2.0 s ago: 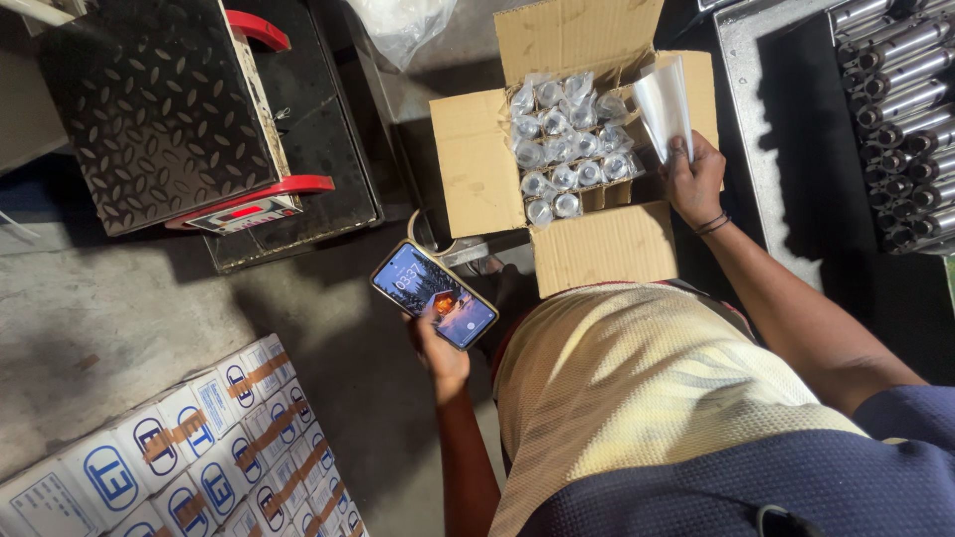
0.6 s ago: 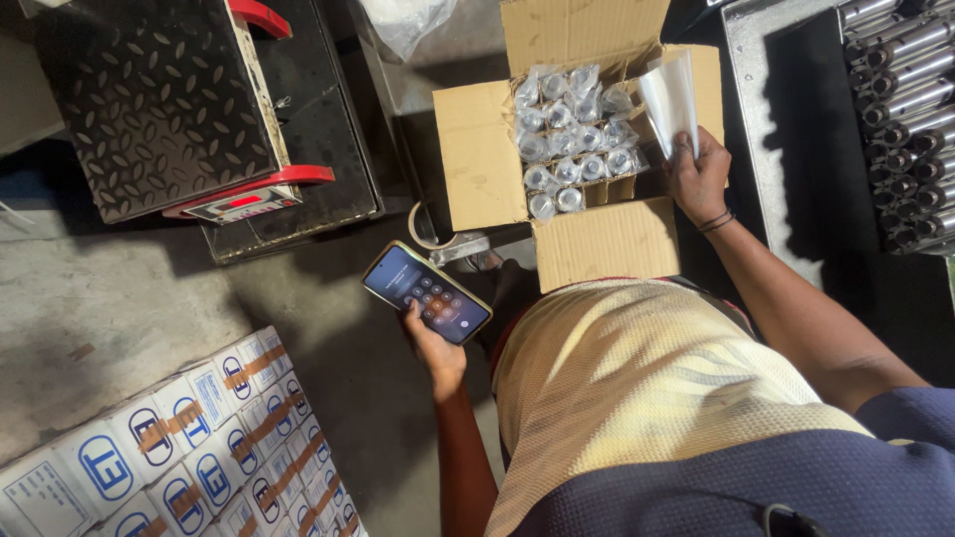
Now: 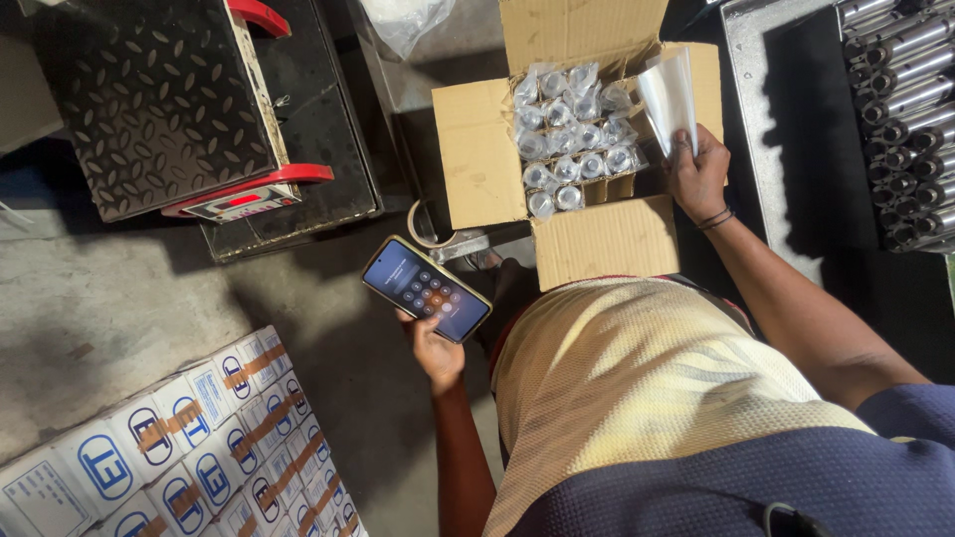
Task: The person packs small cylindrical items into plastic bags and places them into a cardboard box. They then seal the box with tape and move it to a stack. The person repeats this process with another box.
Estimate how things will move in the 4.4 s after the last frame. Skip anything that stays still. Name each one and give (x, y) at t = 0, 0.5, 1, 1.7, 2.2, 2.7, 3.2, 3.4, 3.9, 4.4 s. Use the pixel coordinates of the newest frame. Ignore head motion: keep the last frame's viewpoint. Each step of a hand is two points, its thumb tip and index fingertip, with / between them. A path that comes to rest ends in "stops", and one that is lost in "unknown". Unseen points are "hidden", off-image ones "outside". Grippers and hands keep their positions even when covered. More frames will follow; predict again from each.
smartphone: (427, 289) (437, 284) (437, 273) (447, 290) (454, 303) (465, 305) (472, 310) (472, 308) (479, 304) (452, 328)
left hand: (433, 320)/(410, 291) (446, 325)/(410, 279) (467, 327)/(417, 274) (437, 307)/(433, 289) (418, 302)/(436, 285) (419, 315)/(443, 290) (417, 303)/(450, 286) (443, 303)/(456, 288) (457, 315)/(470, 290) (410, 315)/(439, 284)

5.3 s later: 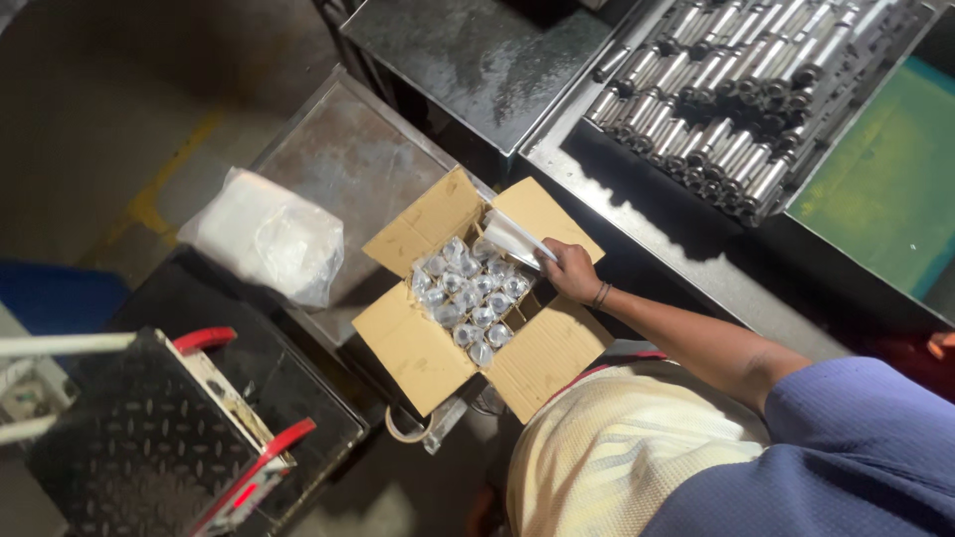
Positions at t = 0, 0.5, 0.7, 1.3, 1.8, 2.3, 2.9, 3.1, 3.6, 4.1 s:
folded bunch of plastic bags: (516, 240) (502, 291) (501, 313) (557, 322) (531, 310) (499, 291) (530, 287) (529, 291) (536, 283) (544, 303)
small clear plastic bag: hidden hidden hidden hidden (598, 320) (522, 279) (544, 259) (544, 260) (550, 260) (501, 255)
shiny metal cylinder: hidden hidden hidden hidden hidden hidden hidden hidden (701, 140) (545, 267)
left hand: (499, 468)/(502, 474) (484, 398)/(473, 382) (498, 296)/(494, 277) (570, 285)/(562, 292) (556, 312)/(550, 312) (525, 285)/(510, 293) (547, 273)/(540, 283) (547, 277)/(541, 285) (553, 268)/(546, 282) (560, 298)/(558, 296)
right hand: (543, 255)/(540, 258) (527, 302)/(524, 313) (530, 323)/(537, 309) (607, 264)/(586, 241) (591, 305)/(584, 298) (659, 197)/(654, 178) (685, 167)/(689, 154) (673, 160)/(685, 159) (701, 145)/(713, 127) (580, 268)/(566, 249)

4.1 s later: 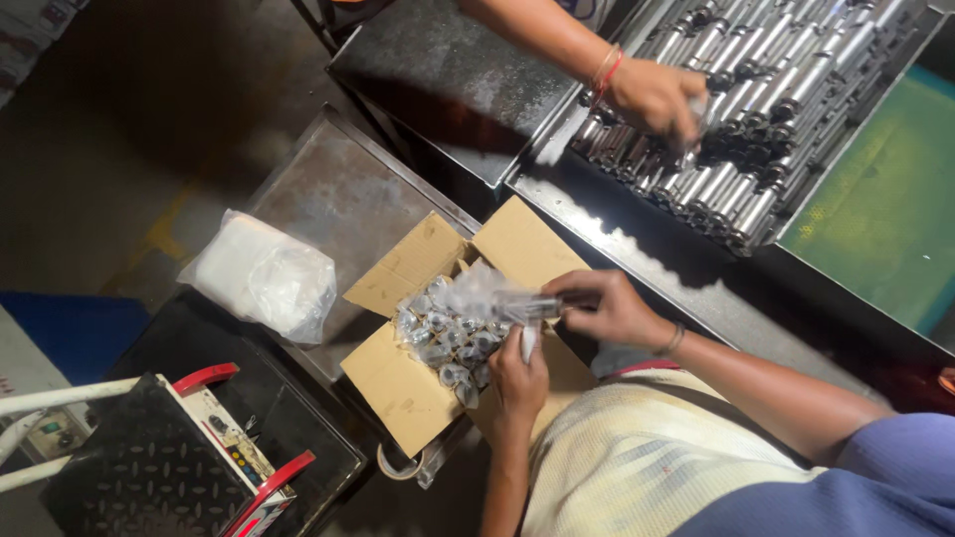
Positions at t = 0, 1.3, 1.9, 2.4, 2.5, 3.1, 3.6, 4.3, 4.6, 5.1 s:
folded bunch of plastic bags: (528, 343) (487, 336) (481, 349) (508, 343) (566, 351) (494, 426) (527, 357) (545, 331) (495, 346) (515, 347)
small clear plastic bag: hidden (534, 341) (516, 323) (515, 312) (509, 338) (504, 358) hidden hidden hidden hidden
shiny metal cylinder: hidden hidden hidden (553, 324) (512, 337) (504, 358) hidden hidden hidden hidden
small clear plastic bag: hidden hidden hidden hidden hidden hidden (512, 321) (566, 346) (536, 317) (549, 317)
left hand: (544, 339)/(543, 335) (507, 329)/(500, 333) (500, 336)/(493, 343) (522, 332)/(521, 334) (547, 343)/(545, 339) (481, 410)/(484, 394) (502, 354)/(501, 338) (563, 325)/(547, 324) (516, 333)/(506, 342) (531, 327)/(527, 335)
right hand: (565, 307)/(550, 288) (562, 298)/(552, 289) (649, 171)/(688, 174) (586, 331)/(575, 320) (560, 338)/(545, 320) (515, 366)/(498, 327) (541, 313)/(544, 324) (583, 337)/(571, 310) (661, 263)/(675, 230) (717, 215)/(731, 210)

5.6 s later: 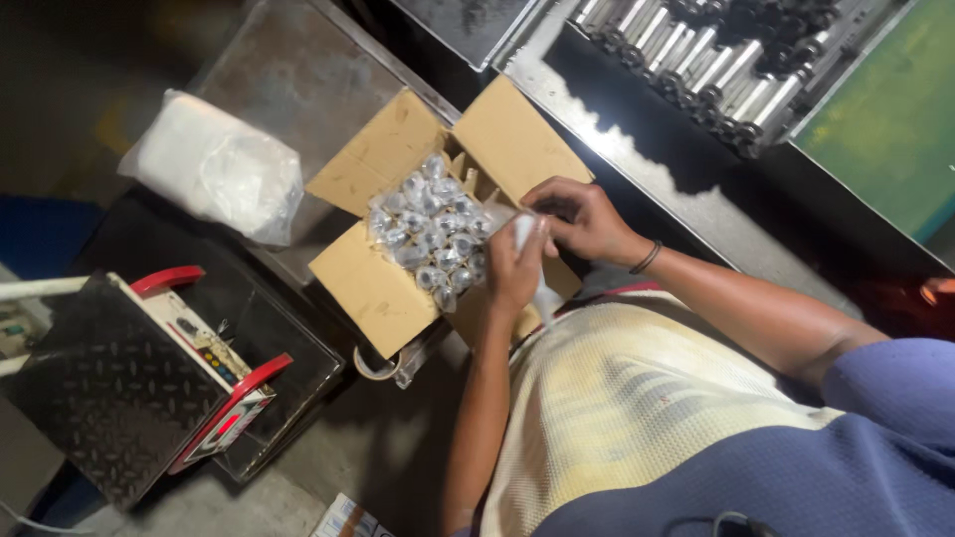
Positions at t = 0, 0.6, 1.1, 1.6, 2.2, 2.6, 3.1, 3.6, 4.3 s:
folded bunch of plastic bags: (533, 261) (475, 328) (501, 282) (513, 229) (493, 236) (554, 249) (465, 295) (475, 287) (491, 241)
small clear plastic bag: (507, 221) (497, 242) hidden hidden hidden hidden hidden hidden hidden
shiny metal cylinder: (522, 213) (497, 242) hidden hidden hidden hidden hidden hidden hidden
small clear plastic bag: hidden hidden (523, 251) (560, 228) (534, 208) (518, 226) (500, 219) hidden hidden
shiny metal cylinder: hidden hidden hidden hidden (765, 116) (530, 221) (500, 219) hidden hidden
left hand: (530, 227)/(534, 235) (434, 289)/(440, 277) (487, 253)/(484, 242) (535, 229)/(533, 221) (518, 221)/(512, 226) (540, 242)/(535, 224) (456, 270)/(459, 259) (461, 254)/(460, 244) (513, 231)/(502, 235)
right hand: (542, 215)/(534, 195) (510, 251)/(490, 215) (526, 214)/(527, 218) (572, 228)/(569, 210) (724, 140)/(739, 158) (564, 236)/(547, 221) (519, 236)/(507, 215) (525, 196)/(537, 209) (633, 157)/(669, 121)

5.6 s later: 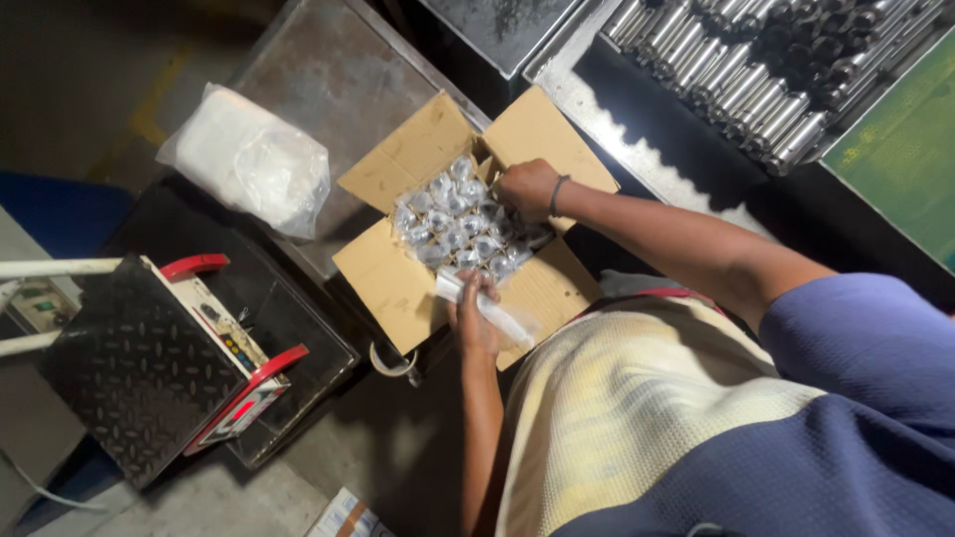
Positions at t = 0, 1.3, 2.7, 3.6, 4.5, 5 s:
left hand: (470, 275)/(470, 270) (525, 242)/(521, 260) (348, 249)/(349, 249) (305, 165)/(270, 157) (275, 167)/(264, 168) (307, 174)/(306, 178)
right hand: (529, 213)/(516, 203) (709, 104)/(741, 90) (530, 210)/(518, 187) (543, 217)/(530, 200) (538, 215)/(531, 201) (532, 213)/(529, 198)

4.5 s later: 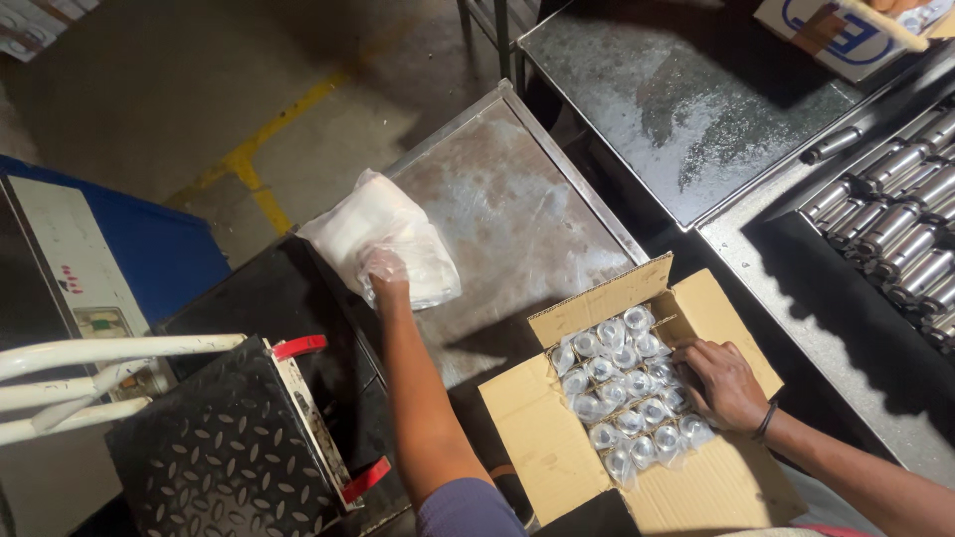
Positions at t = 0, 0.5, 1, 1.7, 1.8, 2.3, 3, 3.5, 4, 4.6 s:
folded bunch of plastic bags: hidden hidden (589, 434) (714, 503) (731, 509) (745, 502) (725, 469) (662, 417) (658, 445) (681, 382)
small clear plastic bag: hidden hidden hidden hidden hidden hidden hidden hidden (699, 432) (758, 460)
left hand: (394, 255)/(381, 254) (427, 271)/(423, 274) (559, 433)/(562, 424) outside/(667, 474) outside/(669, 467) (665, 501)/(668, 465) (697, 449)/(690, 434) (634, 400)/(629, 364) (659, 416)/(662, 394) (704, 399)/(686, 396)
right hand: (685, 378)/(679, 361) (678, 374)/(677, 358) (648, 391)/(629, 334) (762, 492)/(707, 444) (777, 505)/(720, 449) (794, 494)/(766, 480) (786, 502)/(777, 484) (758, 523)/(757, 501) (767, 395)/(762, 394) (778, 429)/(786, 399)

